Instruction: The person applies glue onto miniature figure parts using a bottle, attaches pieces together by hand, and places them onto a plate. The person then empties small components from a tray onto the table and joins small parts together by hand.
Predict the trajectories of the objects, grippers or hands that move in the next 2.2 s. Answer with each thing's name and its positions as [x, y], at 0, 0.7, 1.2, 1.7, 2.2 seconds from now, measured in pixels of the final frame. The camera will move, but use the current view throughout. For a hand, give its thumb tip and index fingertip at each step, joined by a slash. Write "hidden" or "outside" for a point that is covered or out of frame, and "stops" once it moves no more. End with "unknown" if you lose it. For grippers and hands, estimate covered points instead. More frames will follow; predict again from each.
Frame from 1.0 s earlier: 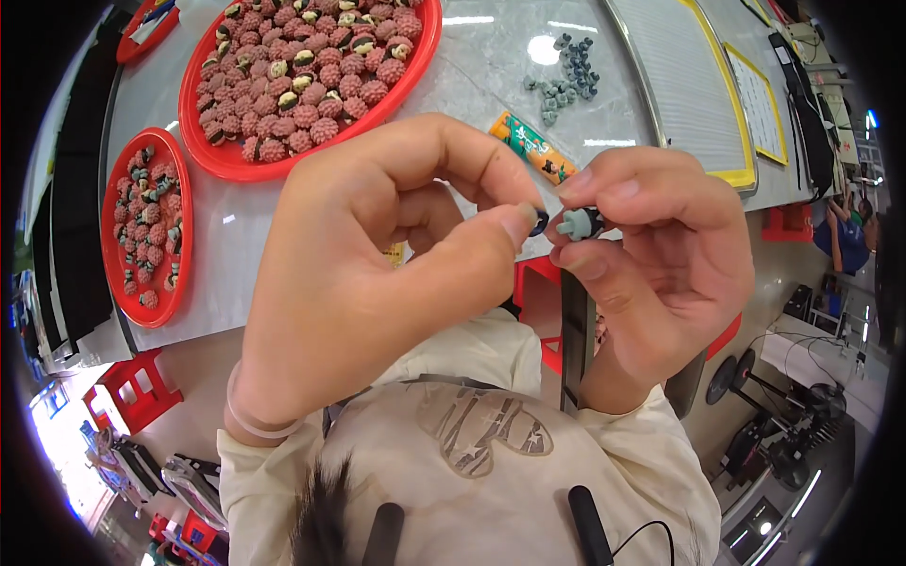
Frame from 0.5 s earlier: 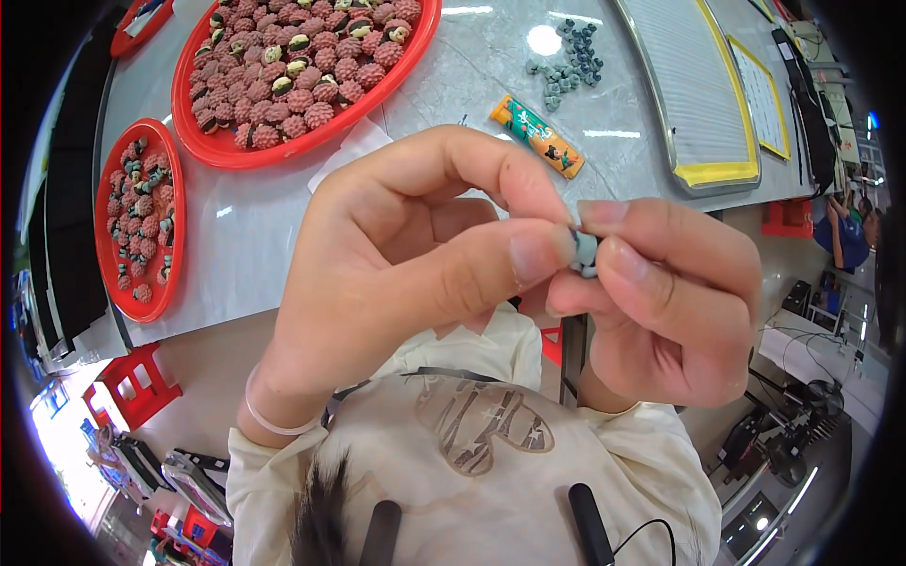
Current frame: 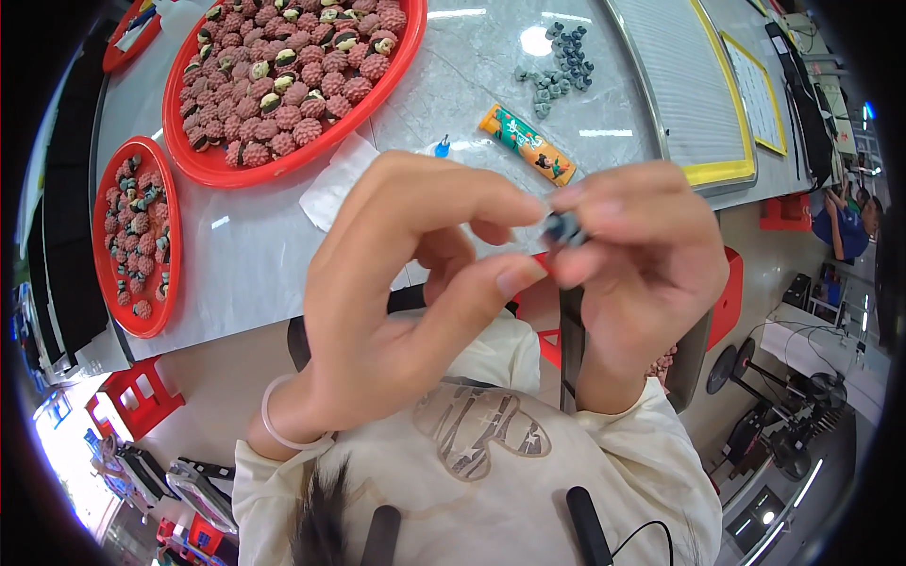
left hand: [518, 278]/[494, 212] [299, 274]/[273, 245] [299, 268]/[286, 249] [326, 285]/[323, 272] [336, 297]/[332, 291]
right hand: [564, 259]/[599, 204] [598, 103]/[598, 87] [649, 70]/[657, 51] outside outside

